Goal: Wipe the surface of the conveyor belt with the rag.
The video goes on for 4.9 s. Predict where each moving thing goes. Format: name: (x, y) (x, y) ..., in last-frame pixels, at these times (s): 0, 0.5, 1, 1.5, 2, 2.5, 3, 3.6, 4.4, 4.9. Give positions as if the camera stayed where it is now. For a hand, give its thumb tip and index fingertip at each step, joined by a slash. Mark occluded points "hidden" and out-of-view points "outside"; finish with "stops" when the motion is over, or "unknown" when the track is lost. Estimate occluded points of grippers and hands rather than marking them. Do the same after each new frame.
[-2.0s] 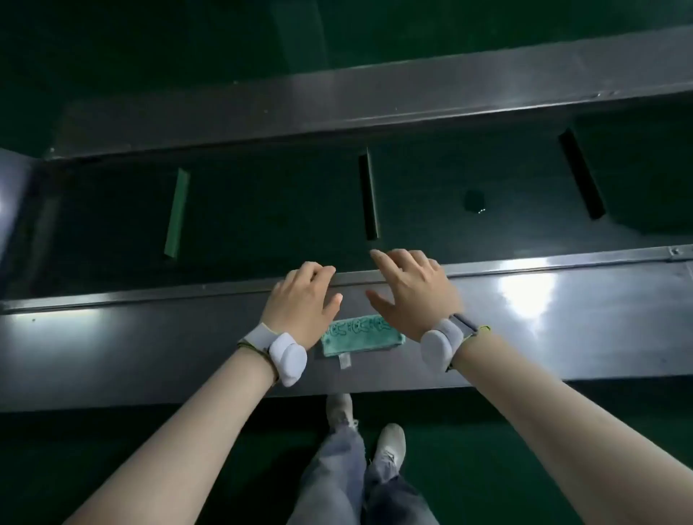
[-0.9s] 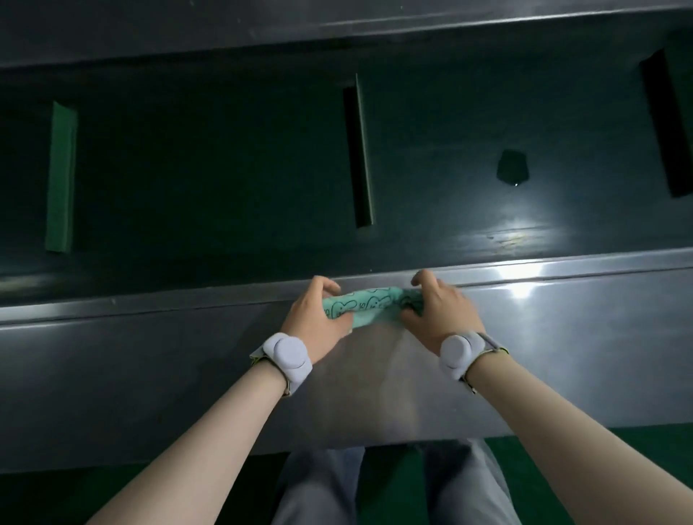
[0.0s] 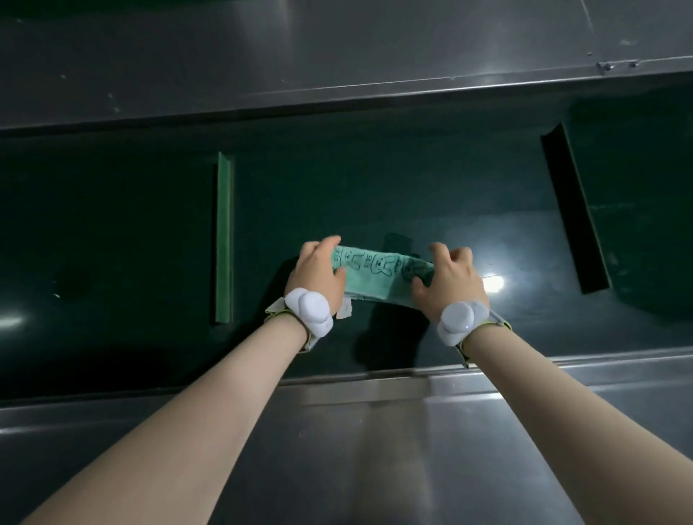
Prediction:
green patterned rag: (379, 277) (378, 272) (381, 269) (398, 187) (373, 207) (429, 178) (355, 210) (377, 189) (283, 174) (384, 165)
left hand: (338, 263)/(337, 236) (323, 273)/(328, 250) (319, 250)/(327, 240) (298, 224)/(301, 204) (297, 233)/(300, 211) (295, 233)/(297, 210) (298, 234)/(299, 209) (291, 218)/(296, 207) (207, 172)/(212, 166) (208, 186)/(213, 170)
right hand: (420, 275)/(434, 253) (350, 293)/(341, 249) (351, 286)/(343, 249) (375, 185)/(388, 158) (365, 208)/(367, 175) (412, 180)/(426, 151) (346, 213)/(344, 180) (370, 188)/(378, 160) (279, 172)/(283, 145) (387, 163)/(388, 133)

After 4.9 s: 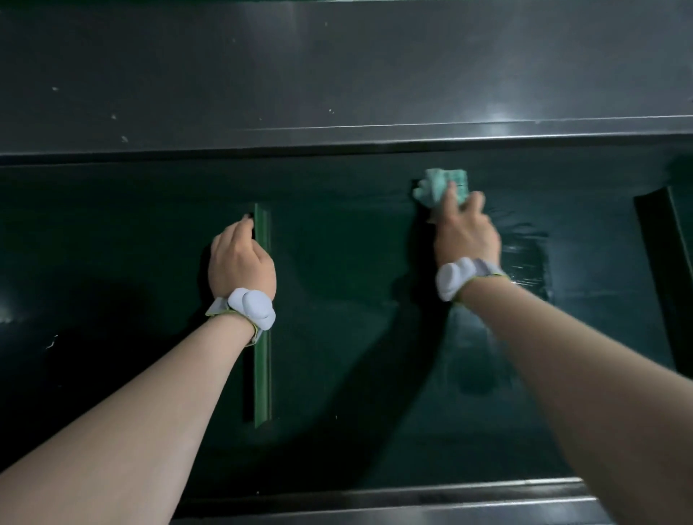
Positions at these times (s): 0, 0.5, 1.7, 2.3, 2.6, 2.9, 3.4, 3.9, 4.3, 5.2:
green patterned rag: (453, 225) (336, 245) (600, 252) (506, 256) (440, 268) (509, 265) (501, 264) (560, 284) (317, 324) (310, 352)
left hand: (242, 244)/(245, 220) (246, 243)/(246, 223) (251, 230)/(239, 214) (271, 240)/(247, 209) (359, 252)/(352, 231) (363, 262)/(362, 244) (359, 262)/(362, 242) (277, 263)/(265, 232) (236, 313)/(235, 292) (240, 330)/(241, 299)
right hand: (455, 222)/(458, 185) (340, 245)/(337, 205) (607, 248)/(623, 216) (512, 248)/(521, 215) (434, 264)/(441, 231) (513, 263)/(513, 226) (496, 260)/(503, 230) (571, 278)/(584, 257) (312, 327)/(316, 288) (306, 353)/(307, 313)

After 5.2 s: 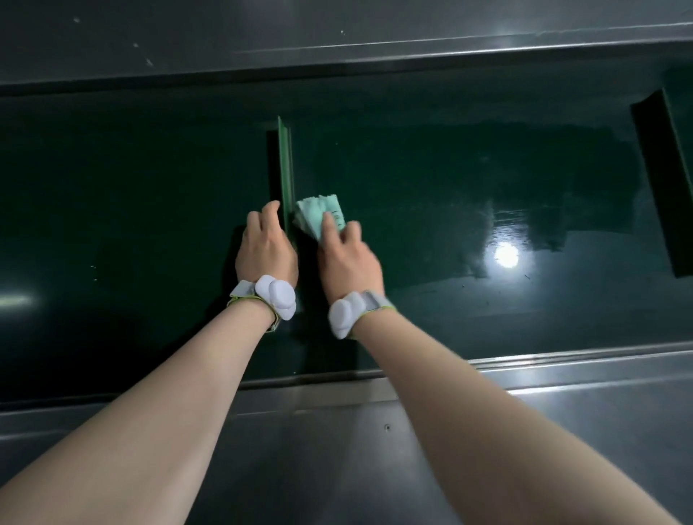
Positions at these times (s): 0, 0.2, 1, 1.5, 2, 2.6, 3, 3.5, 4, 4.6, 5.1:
green patterned rag: (337, 251) (433, 241) (466, 274) (401, 292) (608, 255) (583, 252) (566, 226) (623, 212) (605, 162) (499, 121) (494, 111)
left hand: (272, 233)/(270, 206) (268, 243)/(271, 214) (282, 270)/(297, 236) (324, 295)/(337, 258) (387, 275)/(398, 235) (422, 255)/(429, 226) (427, 247)/(428, 230) (409, 206)/(407, 191) (368, 180)/(355, 167) (355, 160)/(347, 149) (356, 161)/(348, 153)
right hand: (333, 252)/(333, 216) (444, 239)/(450, 204) (476, 274)/(484, 238) (398, 291)/(397, 254) (621, 254)/(632, 226) (596, 248)/(602, 213) (561, 224)/(574, 195) (639, 209)/(649, 179) (599, 163)/(620, 142) (507, 117)/(506, 90) (492, 103)/(495, 79)

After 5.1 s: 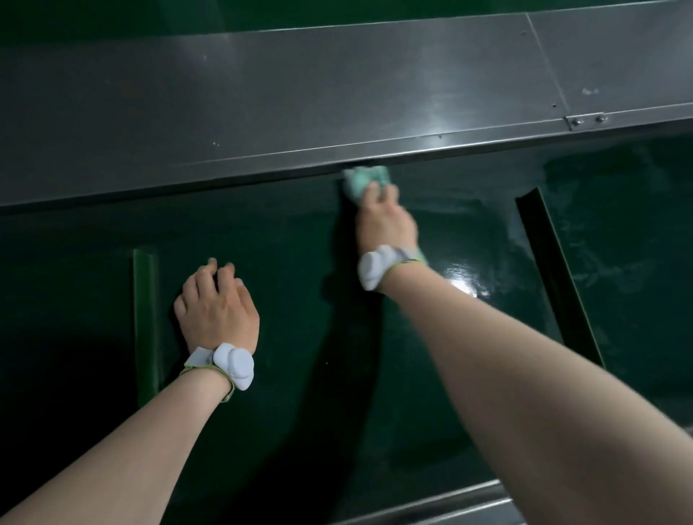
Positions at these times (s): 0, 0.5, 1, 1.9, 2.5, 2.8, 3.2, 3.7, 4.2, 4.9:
green patterned rag: (379, 217) (467, 209) (388, 239) (242, 253) (313, 228) (188, 285) (402, 255) (240, 388) (504, 328) (494, 340)
left hand: (231, 285)/(225, 274) (238, 286)/(224, 276) (243, 289)/(225, 276) (83, 268)/(92, 256) (135, 294)/(129, 277) (140, 294)/(135, 281) (134, 304)/(127, 284) (133, 357)/(127, 323) (195, 411)/(202, 362) (284, 384)/(287, 351)
right hand: (374, 211)/(376, 184) (478, 204)/(480, 187) (383, 228)/(388, 206) (228, 249)/(231, 220) (304, 213)/(313, 207) (164, 291)/(170, 258) (400, 242)/(413, 236) (231, 392)/(230, 353) (511, 318)/(518, 298) (519, 329)/(515, 306)

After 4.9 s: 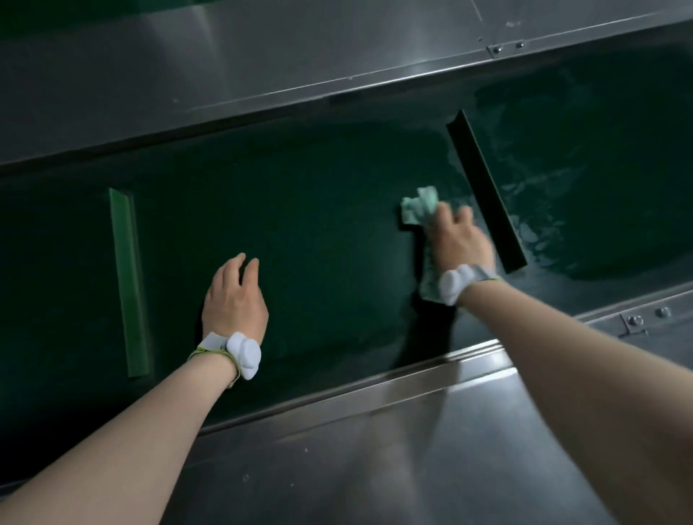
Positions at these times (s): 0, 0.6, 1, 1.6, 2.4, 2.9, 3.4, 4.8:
green patterned rag: (431, 245) (483, 265) (405, 307) (417, 303) (246, 349) (31, 458) outside outside
left hand: (248, 292)/(250, 268) (260, 284)/(252, 272) (255, 293)/(249, 268) (209, 326)/(205, 300) (65, 412)/(61, 388) outside outside outside
right hand: (449, 230)/(446, 212) (489, 261)/(495, 235) (391, 303)/(400, 281) (422, 293)/(431, 280) (222, 331)/(240, 321) outside/(27, 419) outside outside

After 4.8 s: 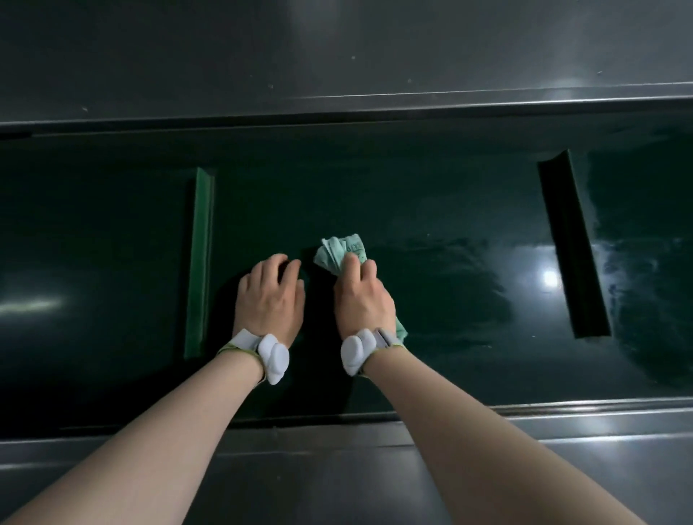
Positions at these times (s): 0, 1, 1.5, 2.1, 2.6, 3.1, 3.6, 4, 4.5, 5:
green patterned rag: (357, 285) (348, 256) (297, 236) (289, 210) (301, 181) (222, 190) (443, 176) (351, 184) (457, 196) (467, 201)
left hand: (294, 285)/(289, 265) (194, 255)/(187, 244) (197, 259)/(191, 248) (192, 218)/(193, 229) (197, 224)/(197, 231) (202, 232)/(194, 234) (197, 223)/(194, 226) (196, 225)/(190, 227) (311, 219)/(312, 193) (326, 246)/(324, 210)
right hand: (346, 283)/(352, 266) (361, 248)/(358, 224) (291, 233)/(292, 216) (302, 201)/(302, 189) (310, 167)/(311, 155) (220, 185)/(221, 173) (461, 164)/(460, 152) (351, 182)/(350, 169) (461, 186)/(462, 175) (486, 187)/(485, 175)

